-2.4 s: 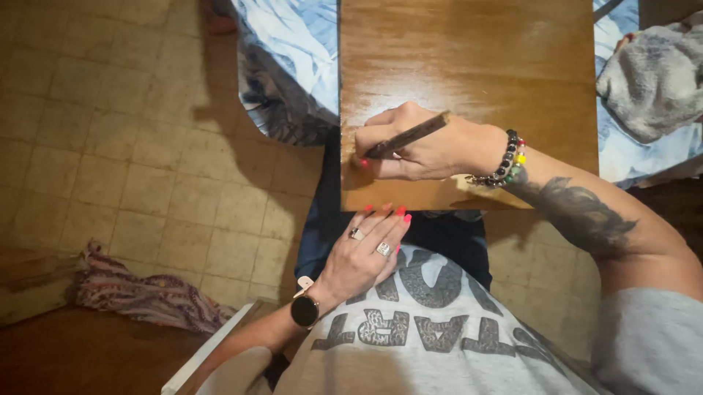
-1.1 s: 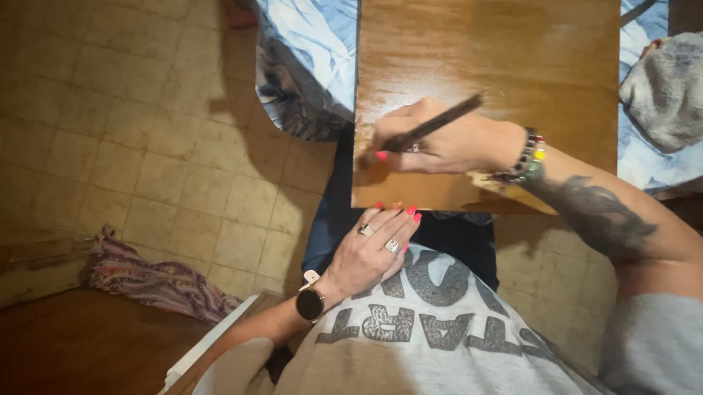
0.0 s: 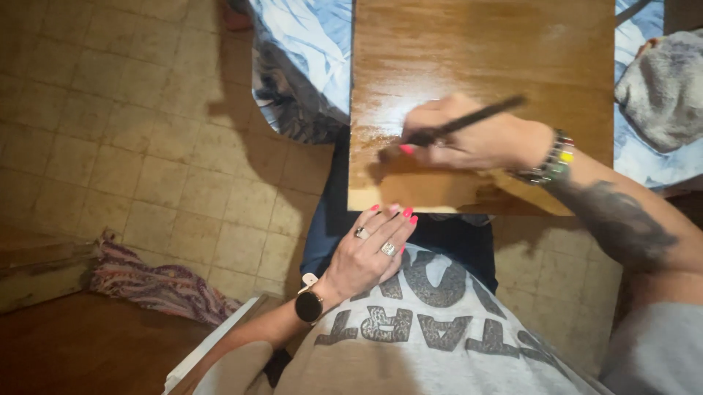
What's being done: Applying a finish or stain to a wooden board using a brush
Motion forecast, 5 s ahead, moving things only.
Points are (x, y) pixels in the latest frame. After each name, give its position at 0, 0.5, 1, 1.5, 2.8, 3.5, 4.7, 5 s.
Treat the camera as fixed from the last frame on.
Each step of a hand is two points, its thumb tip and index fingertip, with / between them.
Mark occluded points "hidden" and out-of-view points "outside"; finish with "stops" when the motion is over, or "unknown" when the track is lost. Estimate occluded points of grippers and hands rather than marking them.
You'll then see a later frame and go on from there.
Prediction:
dark long-handled paintbrush: (450, 127) (568, 114) (414, 110) (621, 103) (455, 90) (637, 91) (628, 67) (419, 65)
right hand: (407, 156)/(416, 149) (512, 146)/(536, 143) (375, 142)/(380, 133) (555, 140)/(560, 134) (417, 123)/(434, 118) (583, 123)/(583, 115) (562, 110)/(568, 107) (386, 105)/(395, 101)

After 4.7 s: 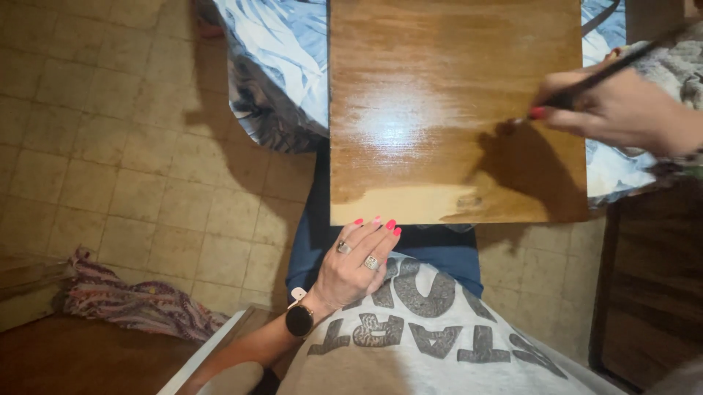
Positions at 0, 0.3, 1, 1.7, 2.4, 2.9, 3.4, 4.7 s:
dark long-handled paintbrush: (599, 78) (397, 80) (600, 78) (528, 63) (381, 47) (608, 68) outside (423, 138)
left hand: (381, 252)/(397, 235) (378, 249)/(396, 234) (379, 250)/(395, 233) (380, 246)/(396, 232) (375, 245)/(396, 232) (375, 247)/(394, 232) (346, 250)/(351, 235) (362, 239)/(303, 192)
right hand: (538, 119)/(544, 116) (365, 121)/(375, 115) (550, 111)/(548, 108) (472, 100)/(475, 95) (342, 93)/(350, 91) (556, 93)/(556, 92) outside (351, 145)/(368, 146)

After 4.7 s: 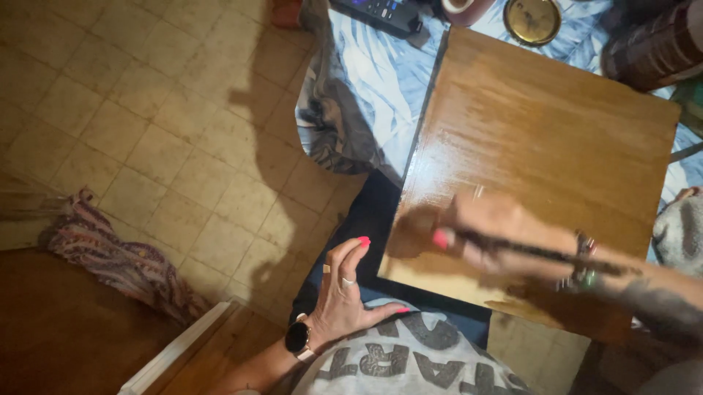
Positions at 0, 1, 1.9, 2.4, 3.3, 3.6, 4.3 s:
dark long-handled paintbrush: (527, 250) (513, 166) (543, 128) (537, 242) (573, 293) (585, 62) (583, 156)
left hand: (407, 306)/(365, 242) (411, 306)/(363, 226) (420, 307)/(375, 225) (420, 305)/(375, 224) (421, 306)/(382, 226) (423, 304)/(384, 226) (432, 296)/(405, 232)
right hand: (446, 228)/(459, 231) (462, 186)/(460, 191) (486, 151)/(485, 163) (493, 215)/(486, 223) (512, 270)/(499, 275) (542, 75)/(543, 86) (531, 176)/(520, 180)

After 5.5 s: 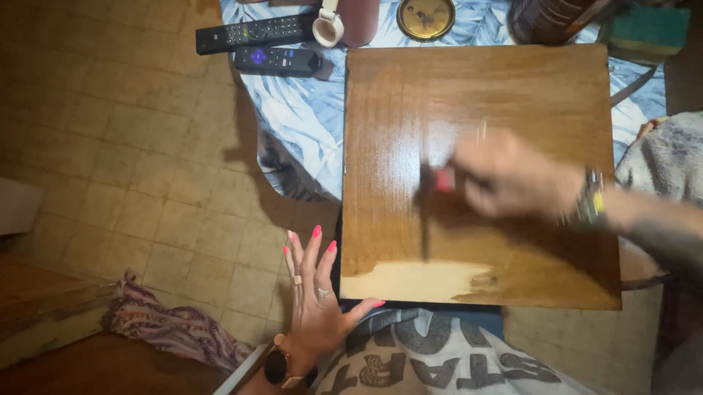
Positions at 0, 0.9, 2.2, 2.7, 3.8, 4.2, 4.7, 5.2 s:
dark long-handled paintbrush: (489, 184) (545, 273) (542, 23) (560, 138) (583, 48) (623, 270) (590, 124) (593, 101)
right hand: (459, 168)/(456, 178) (487, 248)/(478, 258) (498, 52)/(507, 54) (514, 169)/(514, 174) (540, 70)/(545, 76) (571, 275)/(553, 282) (549, 136)/(532, 129) (551, 121)/(565, 128)

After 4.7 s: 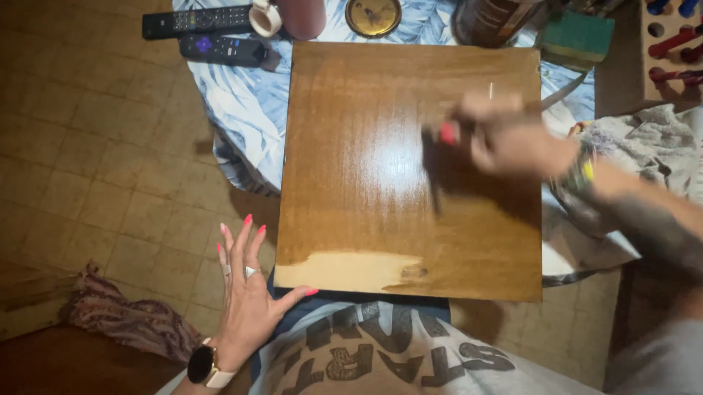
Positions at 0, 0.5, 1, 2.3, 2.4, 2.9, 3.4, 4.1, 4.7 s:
dark long-handled paintbrush: (500, 122) (502, 99) (550, 299) (551, 70) (564, 138) (572, 142) (606, 274) (578, 122) (597, 72)
right hand: (465, 132)/(450, 125) (465, 118)/(480, 126) (487, 285)/(490, 291) (500, 84)/(508, 85) (501, 134)/(507, 138) (514, 158)/(514, 165) (524, 253)/(519, 253) (528, 123)/(523, 126) (538, 92)/(536, 97)

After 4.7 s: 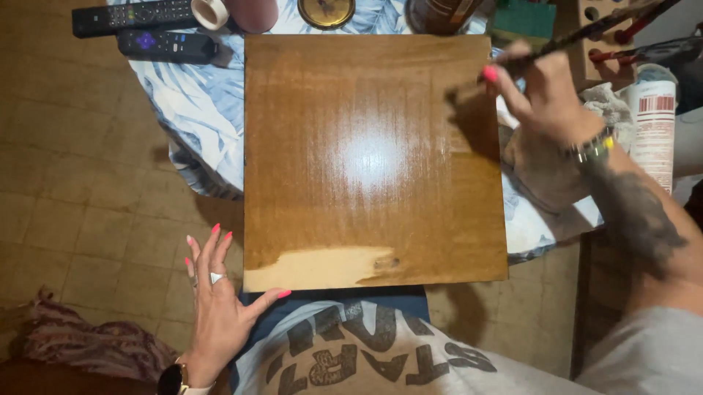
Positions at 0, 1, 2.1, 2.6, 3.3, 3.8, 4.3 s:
dark long-handled paintbrush: (540, 53) (533, 104) (588, 249) (566, 70) (579, 60) (592, 229) (588, 147)
right hand: (488, 75)/(488, 81) (488, 104)/(487, 105) (508, 248)/(511, 260) (506, 76)/(507, 75) (508, 77)/(509, 70) (526, 240)/(518, 243) (525, 136)/(524, 148)

